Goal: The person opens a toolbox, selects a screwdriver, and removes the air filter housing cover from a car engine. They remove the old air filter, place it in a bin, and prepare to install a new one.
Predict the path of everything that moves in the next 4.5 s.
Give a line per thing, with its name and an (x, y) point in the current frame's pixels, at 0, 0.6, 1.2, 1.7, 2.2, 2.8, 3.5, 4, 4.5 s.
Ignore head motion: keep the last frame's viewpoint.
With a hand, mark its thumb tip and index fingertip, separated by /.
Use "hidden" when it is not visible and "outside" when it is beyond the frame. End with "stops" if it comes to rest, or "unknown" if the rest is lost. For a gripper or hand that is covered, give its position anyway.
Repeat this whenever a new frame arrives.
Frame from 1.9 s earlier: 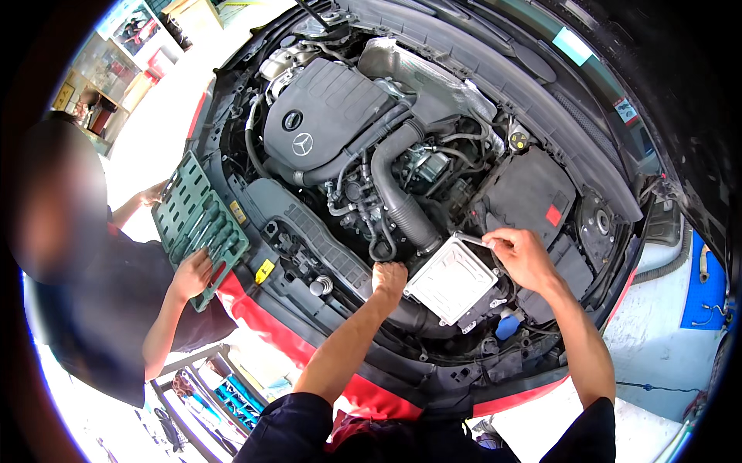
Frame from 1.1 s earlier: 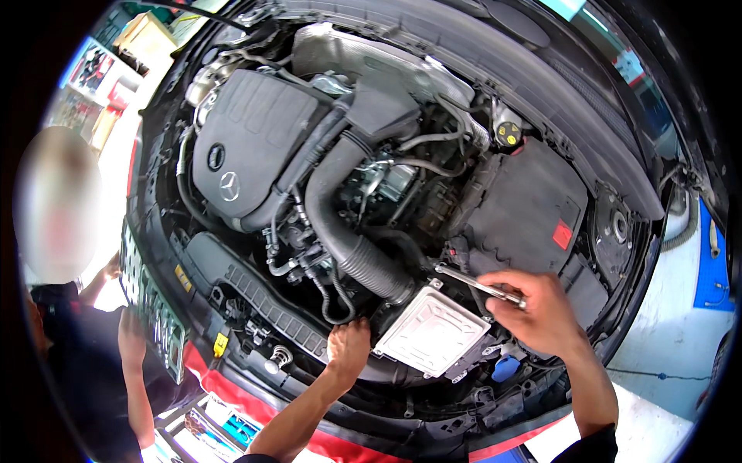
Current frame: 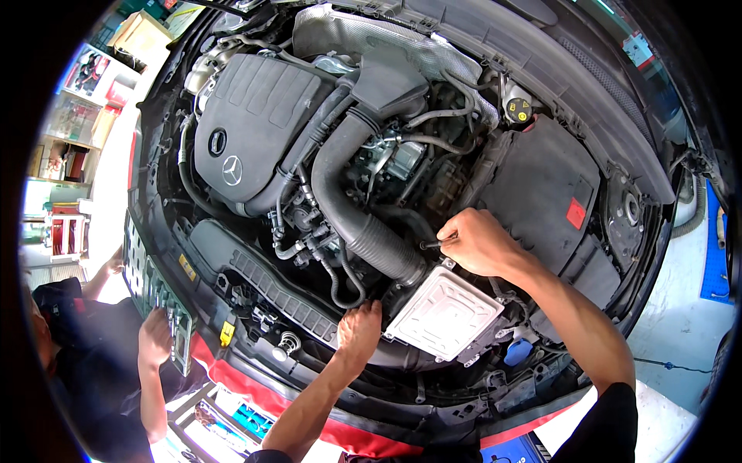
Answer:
ratchet wrench with black grip: (443, 242) (443, 243) (483, 316) outside outside outside (167, 439) (174, 457) (174, 457)
chrome socket extension bar: (422, 252) (424, 253) (369, 397) outside outside outside outside outside (178, 462)
left hand: (373, 312)/(373, 310) (373, 314)/(374, 309) (392, 330)/(388, 321) outside outside outside outside outside outside
right hand: (449, 245)/(446, 237) (443, 241)/(441, 239) (521, 315)/(507, 292) outside outside outside (176, 435)/(174, 435) outside (174, 462)/(167, 455)

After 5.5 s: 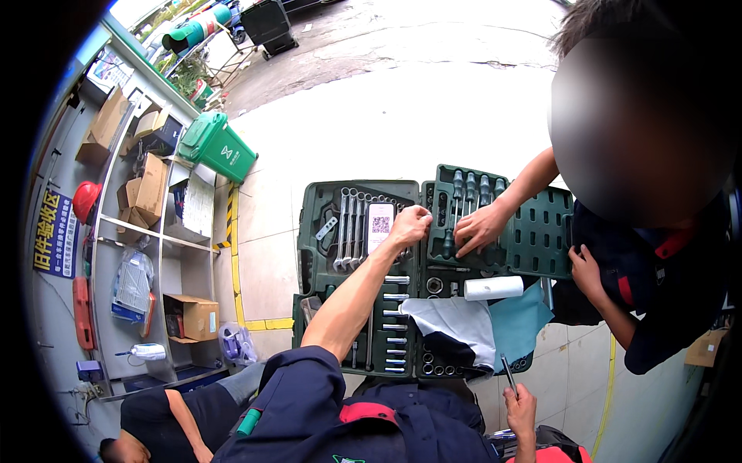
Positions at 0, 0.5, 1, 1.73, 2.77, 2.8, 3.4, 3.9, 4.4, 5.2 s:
chrome socket extension bar: (509, 376) (514, 392) (513, 394) (485, 342) (379, 441) (383, 437) (403, 420) (406, 445) (371, 360) (354, 313)
white and black cloth: (452, 331) (452, 331) (452, 331) (447, 324) (375, 355) (381, 351) (400, 374) hidden hidden hidden
light teal cloth: (518, 323) (518, 323) (518, 323) (518, 323) (391, 363) (400, 353) (417, 374) hidden hidden hidden
brown and black cordless drill: (313, 311) (313, 311) (313, 311) (313, 311) (313, 311) (313, 311) (313, 311) (313, 311) (337, 303) (250, 333)
left hand: (432, 216)/(431, 216) (432, 206)/(434, 198) (442, 205)/(442, 206) (454, 360)/(460, 328) (384, 356)/(384, 349) (389, 352)/(388, 345) (396, 373)/(405, 368) (392, 446)/(413, 432) (350, 317)/(341, 293) (254, 334)/(252, 321)
right hand: (507, 390)/(511, 400) (511, 408)/(515, 419) (511, 406)/(514, 418) (478, 353)/(487, 348) (377, 439)/(373, 434) (379, 435)/(376, 430) (397, 420)/(394, 416) (406, 452)/(411, 452) (389, 360)/(392, 356) (354, 317)/(367, 314)

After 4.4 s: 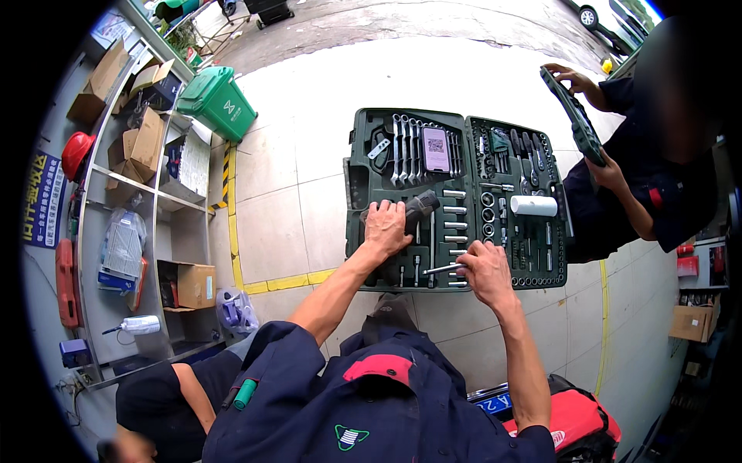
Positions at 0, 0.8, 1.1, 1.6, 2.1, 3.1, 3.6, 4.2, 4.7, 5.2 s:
chrome socket extension bar: (445, 269) (411, 232) (395, 229) (405, 232) (405, 232) (405, 232) (405, 232) (405, 232) (405, 232) hidden
brown and black cordless drill: (397, 219) (308, 246) (342, 255) (425, 363) (436, 269) hidden hidden hidden hidden hidden
green-handled screwdriver: hidden (582, 63) (582, 63) (582, 63) (582, 63) (582, 63) (582, 63) (582, 63) (582, 63) (600, 403)
left hand: (408, 235)/(401, 209) (316, 244)/(311, 231) (354, 267)/(353, 245) (422, 369)/(437, 360) (434, 274)/(441, 278) (416, 322)/(413, 317) (536, 340)/(538, 329) (501, 316)/(493, 296) (547, 324)/(542, 316) (601, 422)/(608, 420)
right hand: (461, 269)/(463, 264) (409, 237)/(422, 234) (393, 227)/(407, 226) (475, 384)/(467, 386) (358, 417)/(353, 415) (409, 420)/(405, 416) (420, 419)/(419, 420) (466, 419)/(465, 417) (451, 427)/(450, 424) (450, 443)/(448, 439)

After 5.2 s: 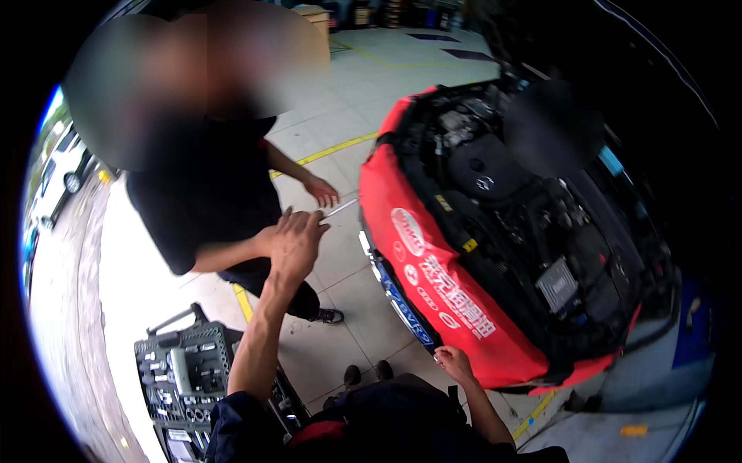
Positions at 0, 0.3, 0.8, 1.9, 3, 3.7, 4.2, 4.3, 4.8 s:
green-handled screwdriver: (322, 215) (452, 316) (522, 369) (569, 342) (563, 316) (582, 309) (588, 300) stops
left hand: (325, 227)/(320, 215) (478, 333)/(476, 329) (548, 344)/(546, 350) (560, 324)/(557, 323) (575, 305)/(576, 299) (582, 304)/(581, 300) stops
right hand: (438, 353)/(436, 353) (475, 368)/(468, 355) (555, 366)/(555, 360) (599, 321)/(601, 317) (580, 305)/(581, 307) (586, 313)/(585, 310) stops

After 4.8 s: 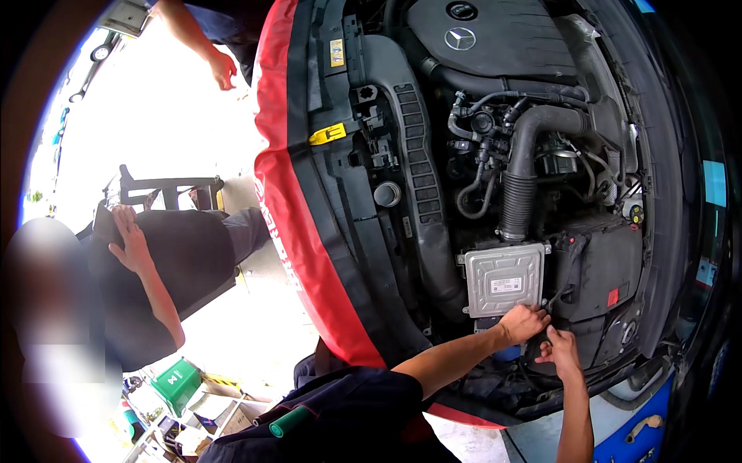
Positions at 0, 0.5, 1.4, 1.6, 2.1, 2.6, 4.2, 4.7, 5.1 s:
left hand: (539, 326)/(540, 320) (537, 325)/(538, 319) (531, 328)/(535, 316) (530, 331)/(534, 318) (527, 338)/(538, 320) (479, 320)/(487, 313) (525, 318)/(534, 313) stops

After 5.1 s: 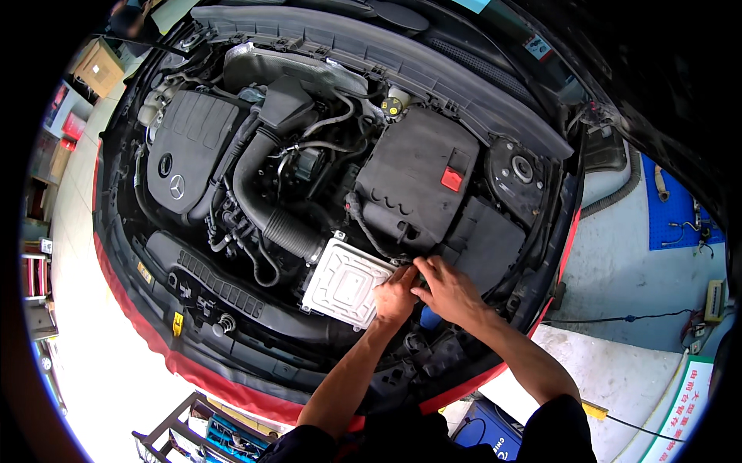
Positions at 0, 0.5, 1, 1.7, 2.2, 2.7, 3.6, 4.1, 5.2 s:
green-handled screwdriver: (421, 274) (424, 278) (429, 278) (426, 275) (429, 277) (430, 277) (337, 228) (333, 225) (341, 222)
left hand: (415, 281)/(418, 269) (419, 281)/(421, 266) (426, 282)/(424, 265) (429, 280)/(426, 262) (425, 281)/(420, 263) (320, 304)/(309, 303) (310, 313)/(305, 307) (307, 310)/(304, 305) (340, 234)/(338, 232)
right hand: (427, 290)/(421, 268) (429, 290)/(420, 275) (438, 294)/(430, 275) (437, 291)/(426, 269) (440, 286)/(430, 271) (426, 284)/(429, 267) (340, 232)/(342, 222) (336, 228)/(341, 219) (347, 234)/(360, 231)

